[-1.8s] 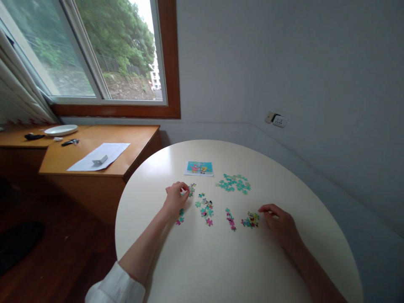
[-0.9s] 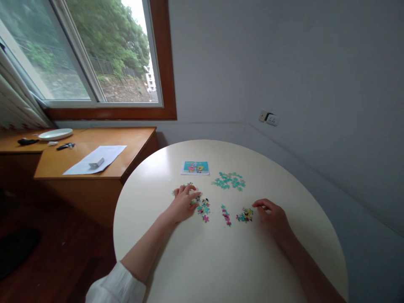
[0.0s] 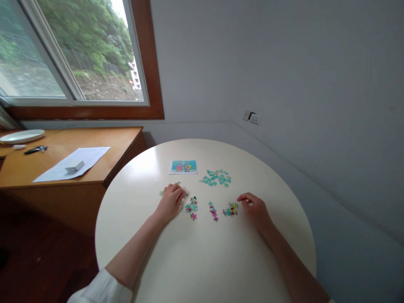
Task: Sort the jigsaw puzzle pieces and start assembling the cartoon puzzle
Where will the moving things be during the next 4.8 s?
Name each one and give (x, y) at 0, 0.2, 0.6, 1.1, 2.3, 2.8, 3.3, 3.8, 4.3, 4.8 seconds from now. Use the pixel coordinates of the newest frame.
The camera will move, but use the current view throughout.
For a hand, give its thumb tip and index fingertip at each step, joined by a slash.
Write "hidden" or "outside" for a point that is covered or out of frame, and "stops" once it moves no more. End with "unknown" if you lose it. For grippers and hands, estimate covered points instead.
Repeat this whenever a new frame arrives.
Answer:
pale teal jigsaw piece: hidden (179, 189) (179, 188) (179, 188) (222, 220) (224, 218) (224, 217) (225, 216) (226, 218) hidden
left hand: (183, 193)/(186, 197) (180, 188)/(182, 193) (179, 184)/(180, 188) (180, 187)/(180, 184) (222, 222)/(224, 219) (223, 221)/(226, 216) (221, 217)/(225, 218) (221, 219)/(226, 216) (225, 220)/(225, 223) (227, 221)/(225, 226)
right hand: (244, 201)/(239, 201) (244, 201)/(239, 202) (244, 201)/(239, 202) (244, 201)/(238, 202) (241, 201)/(235, 202) (241, 201)/(234, 202) (235, 202)/(229, 203) (227, 209)/(227, 213) (227, 211)/(226, 214) (230, 203)/(227, 206)

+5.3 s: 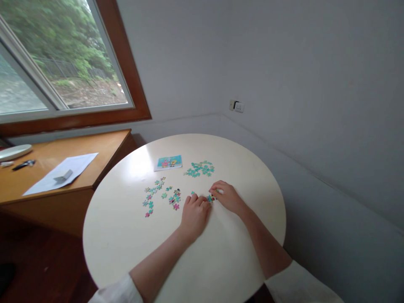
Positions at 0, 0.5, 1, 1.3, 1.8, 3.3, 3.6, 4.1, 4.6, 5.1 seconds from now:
left hand: (209, 206)/(209, 209) (210, 206)/(210, 211) (206, 210)/(212, 211) (199, 207)/(209, 204) (160, 184)/(167, 183) (140, 184)/(143, 184) stops
right hand: (212, 190)/(209, 193) (211, 190)/(209, 194) (212, 190)/(210, 194) (213, 188)/(211, 191) (209, 199)/(206, 196) (213, 191)/(213, 193) (213, 191)/(214, 192) (218, 187)/(220, 190) stops

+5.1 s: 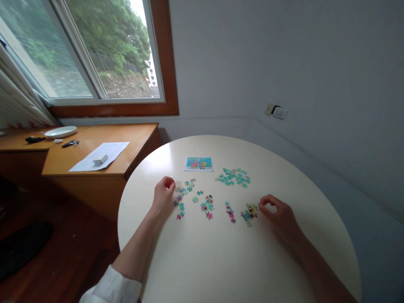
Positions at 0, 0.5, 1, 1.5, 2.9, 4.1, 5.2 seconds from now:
green and yellow jigsaw piece: (207, 199) (207, 199) (207, 199) (207, 199) (208, 198) (222, 193) (252, 200)
right hand: (261, 204)/(263, 207) (261, 204)/(263, 207) (260, 204)/(262, 207) (260, 204)/(262, 207) (213, 200)/(209, 203) (225, 196)/(220, 194) (251, 200)/(252, 201)

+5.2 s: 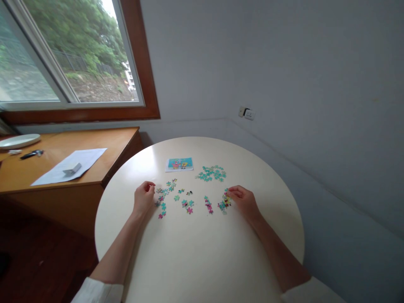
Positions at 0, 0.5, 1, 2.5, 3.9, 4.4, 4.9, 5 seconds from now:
green and yellow jigsaw piece: (226, 192) (221, 196) (219, 199) (218, 199) hidden hidden hidden hidden
right hand: (225, 191)/(227, 192) (222, 196)/(220, 193) (220, 199)/(218, 197) (220, 200)/(217, 200) (220, 205)/(216, 197) (221, 203)/(217, 196) stops

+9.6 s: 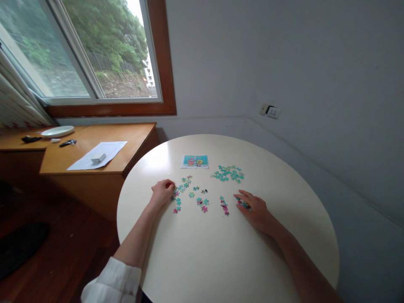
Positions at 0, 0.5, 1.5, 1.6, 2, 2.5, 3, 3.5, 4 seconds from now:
left hand: (172, 185)/(175, 186) (171, 184)/(174, 184) (170, 186)/(173, 187) (169, 186)/(172, 187) (167, 185)/(171, 185) (168, 181)/(171, 182) (166, 175)/(169, 174) stops
right hand: (239, 204)/(233, 197) (238, 202)/(233, 196) (238, 201)/(233, 197) (238, 201)/(233, 197) (238, 201)/(233, 197) (238, 202)/(233, 197) (239, 201)/(233, 197) (226, 199)/(221, 201) (197, 201)/(194, 200)

